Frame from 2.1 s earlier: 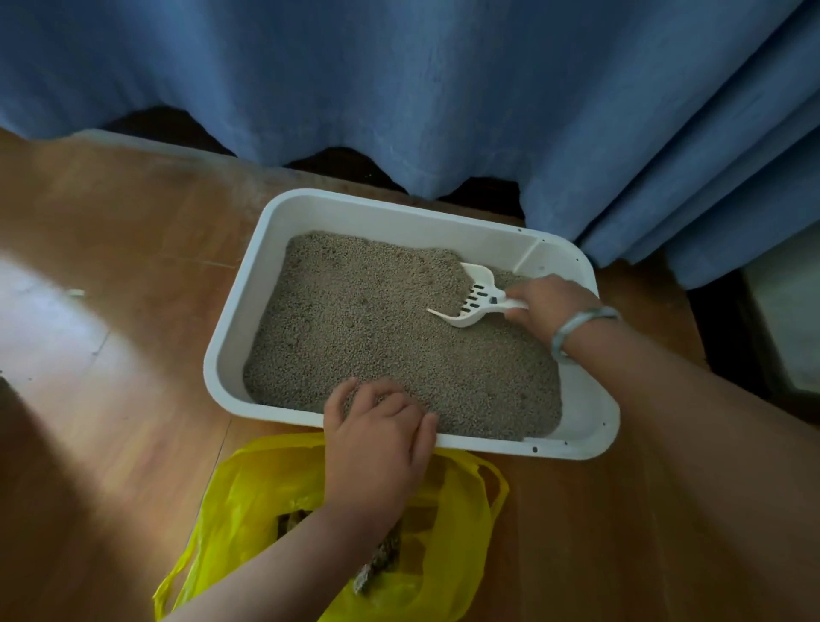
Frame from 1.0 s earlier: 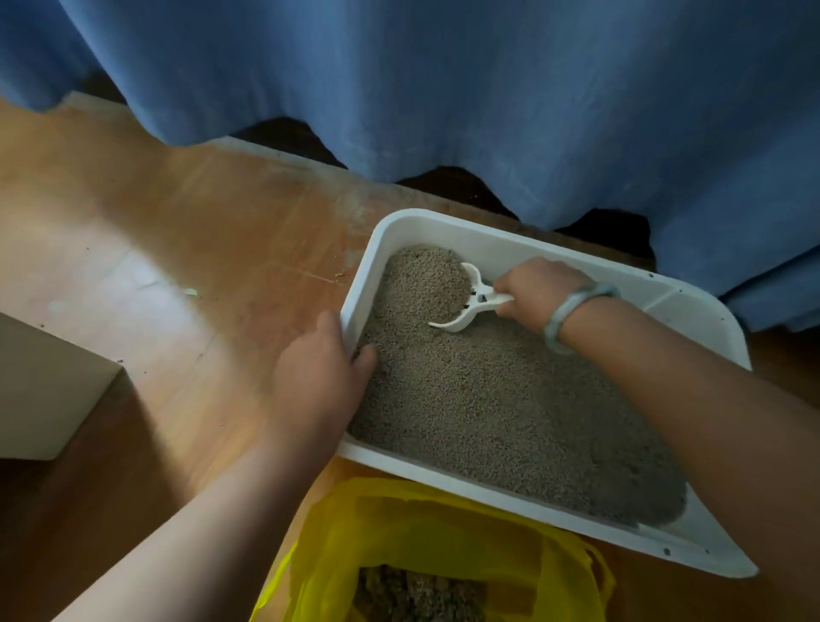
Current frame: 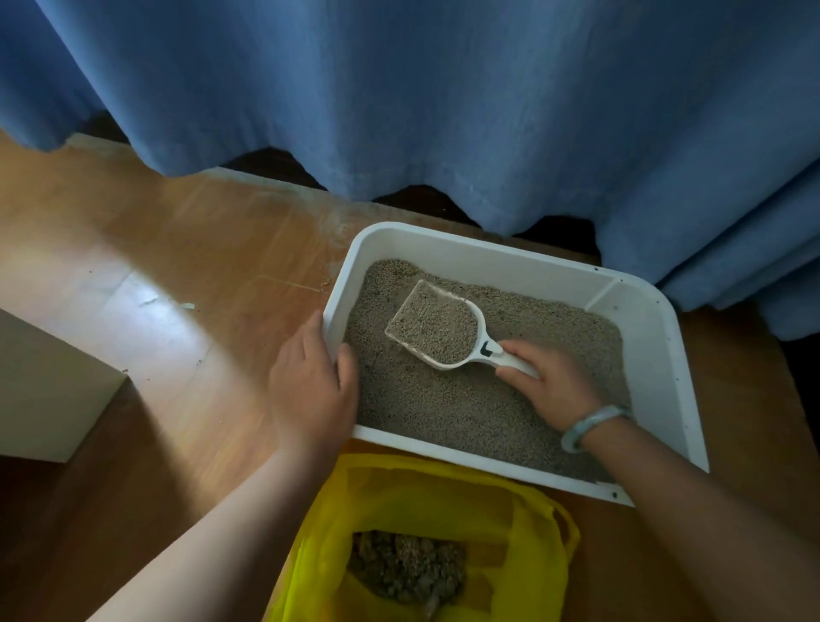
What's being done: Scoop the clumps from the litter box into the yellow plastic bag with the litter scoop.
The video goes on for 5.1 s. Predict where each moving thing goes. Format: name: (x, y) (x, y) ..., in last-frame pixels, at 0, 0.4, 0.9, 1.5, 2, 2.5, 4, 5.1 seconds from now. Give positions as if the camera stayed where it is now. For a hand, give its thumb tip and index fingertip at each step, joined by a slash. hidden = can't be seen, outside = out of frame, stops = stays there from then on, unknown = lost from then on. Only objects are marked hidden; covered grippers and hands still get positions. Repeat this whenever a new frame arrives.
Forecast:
white slotted litter scoop: (459, 336) (476, 354) (492, 383) (501, 386) (508, 380) (472, 520) (451, 567) (458, 317)
left hand: (343, 342)/(322, 311) (388, 406)/(313, 330) (391, 415)/(309, 341) (383, 416)/(306, 342) (374, 416)/(309, 341) (356, 440)/(320, 372) (357, 446)/(317, 378) (372, 394)/(308, 339)
right hand: (497, 365)/(488, 341) (516, 390)/(511, 362) (538, 417)/(527, 392) (545, 427)/(537, 397) (553, 425)/(542, 399) (534, 568)/(516, 510) (534, 599)/(507, 555) (491, 324)/(490, 322)

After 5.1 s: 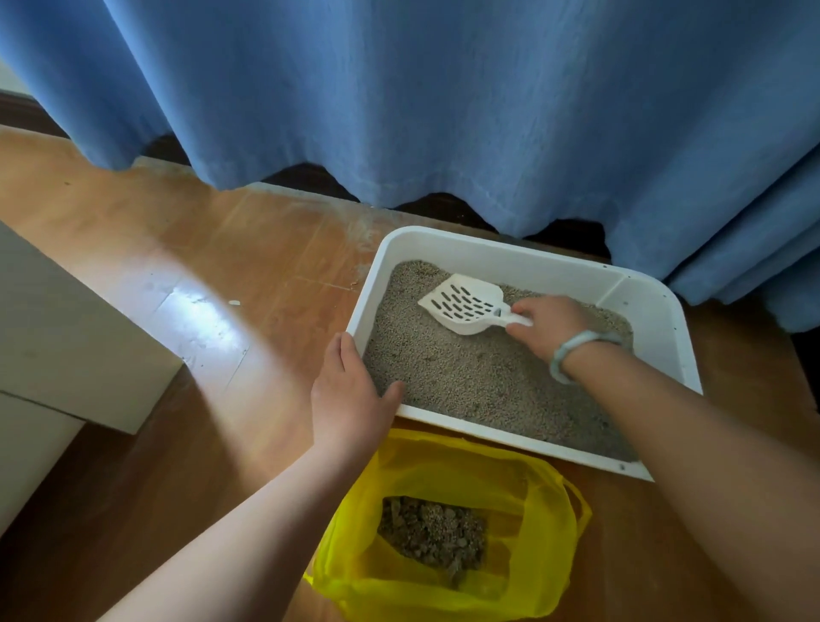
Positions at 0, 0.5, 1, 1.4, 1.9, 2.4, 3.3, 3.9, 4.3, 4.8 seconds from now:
white slotted litter scoop: (477, 309) (451, 285) (470, 301) (504, 352) (528, 448) (498, 556) (486, 582) (555, 523) outside outside
left hand: (400, 375)/(344, 326) (376, 386)/(354, 320) (398, 364)/(343, 315) (381, 381)/(342, 331) (377, 392)/(337, 344) (375, 396)/(336, 349) (378, 400)/(338, 352) (413, 439)/(377, 377) (529, 533)/(495, 447) (592, 615)/(564, 490)
right hand: (507, 314)/(506, 314) (484, 286)/(483, 288) (504, 324)/(502, 307) (544, 370)/(533, 353) (564, 470)/(550, 438) (546, 548)/(525, 511) (556, 565)/(520, 528) (551, 549)/(561, 513) outside outside

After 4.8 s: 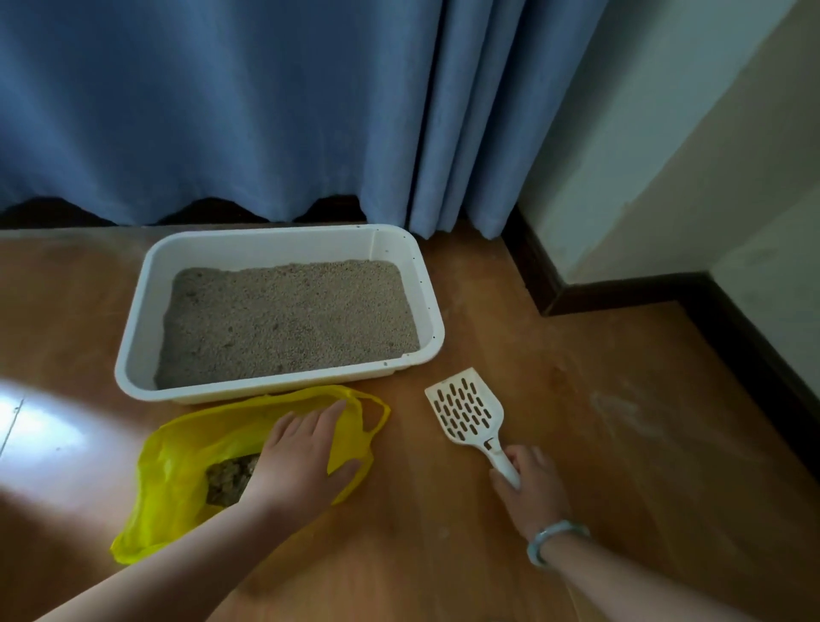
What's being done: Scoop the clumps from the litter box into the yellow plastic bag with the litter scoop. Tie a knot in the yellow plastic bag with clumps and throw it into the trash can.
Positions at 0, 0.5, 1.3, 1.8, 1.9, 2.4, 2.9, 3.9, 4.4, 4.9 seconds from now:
white slotted litter scoop: (474, 422) (458, 425) (430, 429) stops
yellow plastic bag: (237, 475) (237, 475) (237, 475) (257, 475) (254, 475) (235, 488) (238, 485) (206, 477) (219, 473) (219, 472)
left hand: (356, 461)/(344, 396) (316, 461)/(306, 407) (215, 479)/(202, 427) (172, 520)/(135, 444) (161, 518)/(129, 472) (123, 506)/(126, 512) (124, 494)/(103, 477) (181, 392)/(191, 333) (189, 349)/(192, 402) (196, 344)/(210, 364)
right hand: (490, 467)/(498, 457) (462, 444)/(474, 426) (383, 408)/(383, 409) (304, 411)/(298, 409) (269, 424)/(263, 423) (186, 463)/(198, 454) (178, 467)/(192, 458) (166, 370)/(175, 365) (205, 382)/(175, 371) (190, 396)/(195, 398)

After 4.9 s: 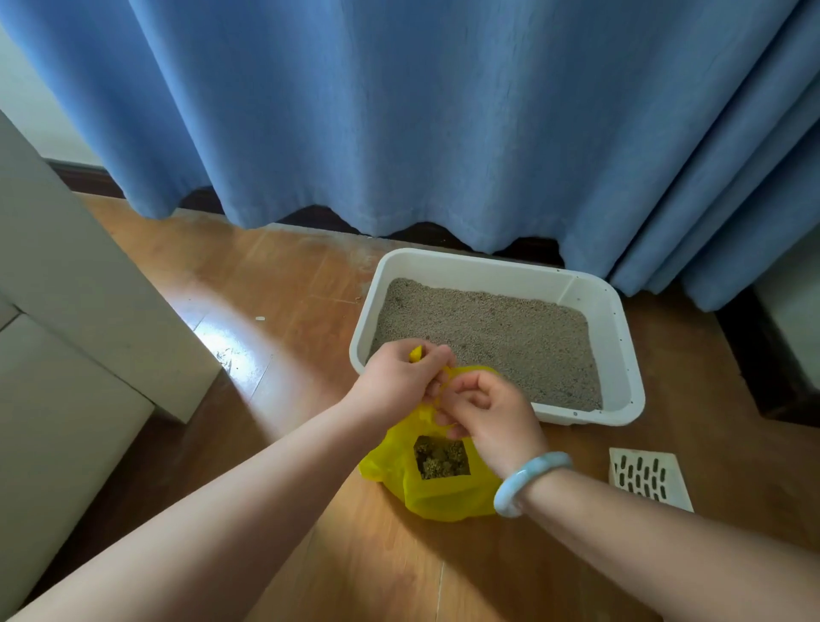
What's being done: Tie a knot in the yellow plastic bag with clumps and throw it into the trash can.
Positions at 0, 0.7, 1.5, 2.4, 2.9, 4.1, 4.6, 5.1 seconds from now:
yellow plastic bag: (433, 462) (446, 453) (460, 451) (454, 457) (458, 462) (461, 448) outside hidden
left hand: (450, 348)/(455, 367) (434, 347)/(426, 363) (452, 340)/(433, 367) (418, 377)/(431, 383) (435, 393)/(451, 371) (499, 260)/(488, 297) outside unknown
right hand: (435, 390)/(444, 394) (465, 360)/(444, 344) (491, 348)/(489, 338) (478, 362)/(467, 360) (477, 399)/(465, 391) (486, 281)/(491, 254) (524, 84)/(547, 13) unknown

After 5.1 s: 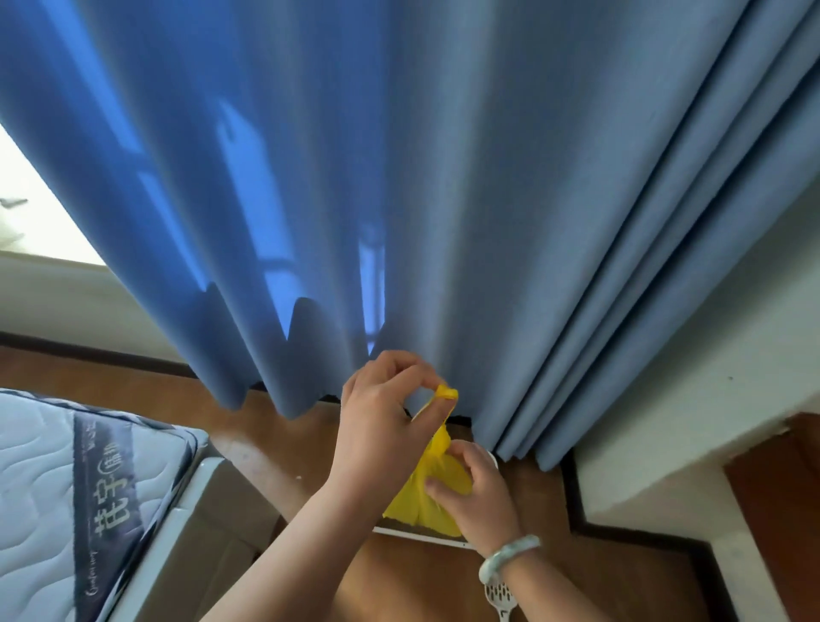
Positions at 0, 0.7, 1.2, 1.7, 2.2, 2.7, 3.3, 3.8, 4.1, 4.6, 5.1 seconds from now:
yellow plastic bag: (429, 487) outside hidden hidden hidden hidden hidden hidden hidden hidden hidden
left hand: (451, 392)/(443, 381) outside unknown
right hand: (420, 483)/(432, 454) outside unknown

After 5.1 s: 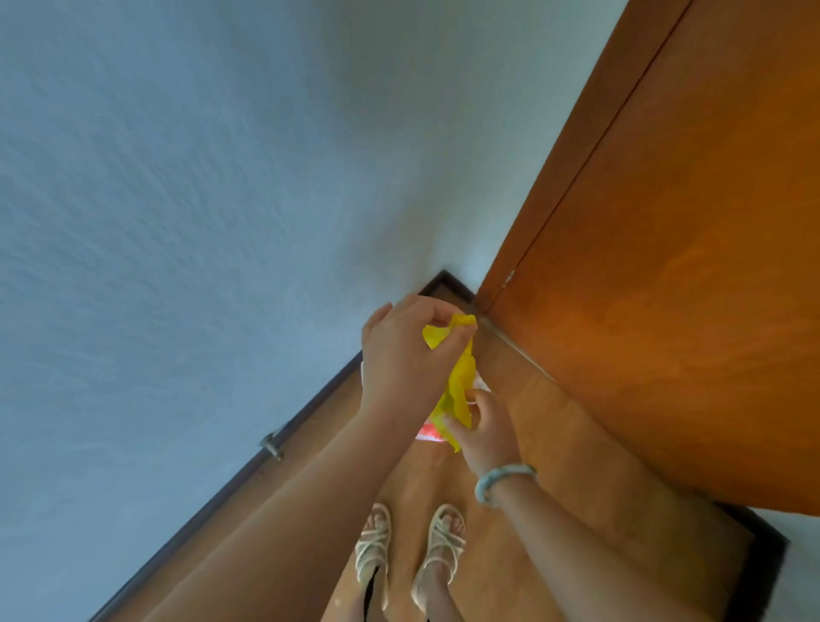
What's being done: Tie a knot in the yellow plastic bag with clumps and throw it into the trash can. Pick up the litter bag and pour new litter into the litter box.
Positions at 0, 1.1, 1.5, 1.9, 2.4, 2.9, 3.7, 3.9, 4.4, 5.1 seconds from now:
yellow plastic bag: (455, 391) (431, 379) (430, 378) (414, 394) (414, 394) (414, 394) (414, 394) (414, 394) (414, 394) hidden
left hand: (471, 318)/(472, 322) (440, 371)/(439, 370) (436, 383)/(434, 378) (435, 364)/(429, 345) (414, 346)/(412, 321) (329, 450)/(320, 410) unknown
right hand: (438, 416)/(454, 398) (435, 396)/(441, 388) (443, 391)/(446, 382) (447, 367)/(450, 356) (439, 345)/(448, 314) (385, 432)/(377, 391) outside unknown

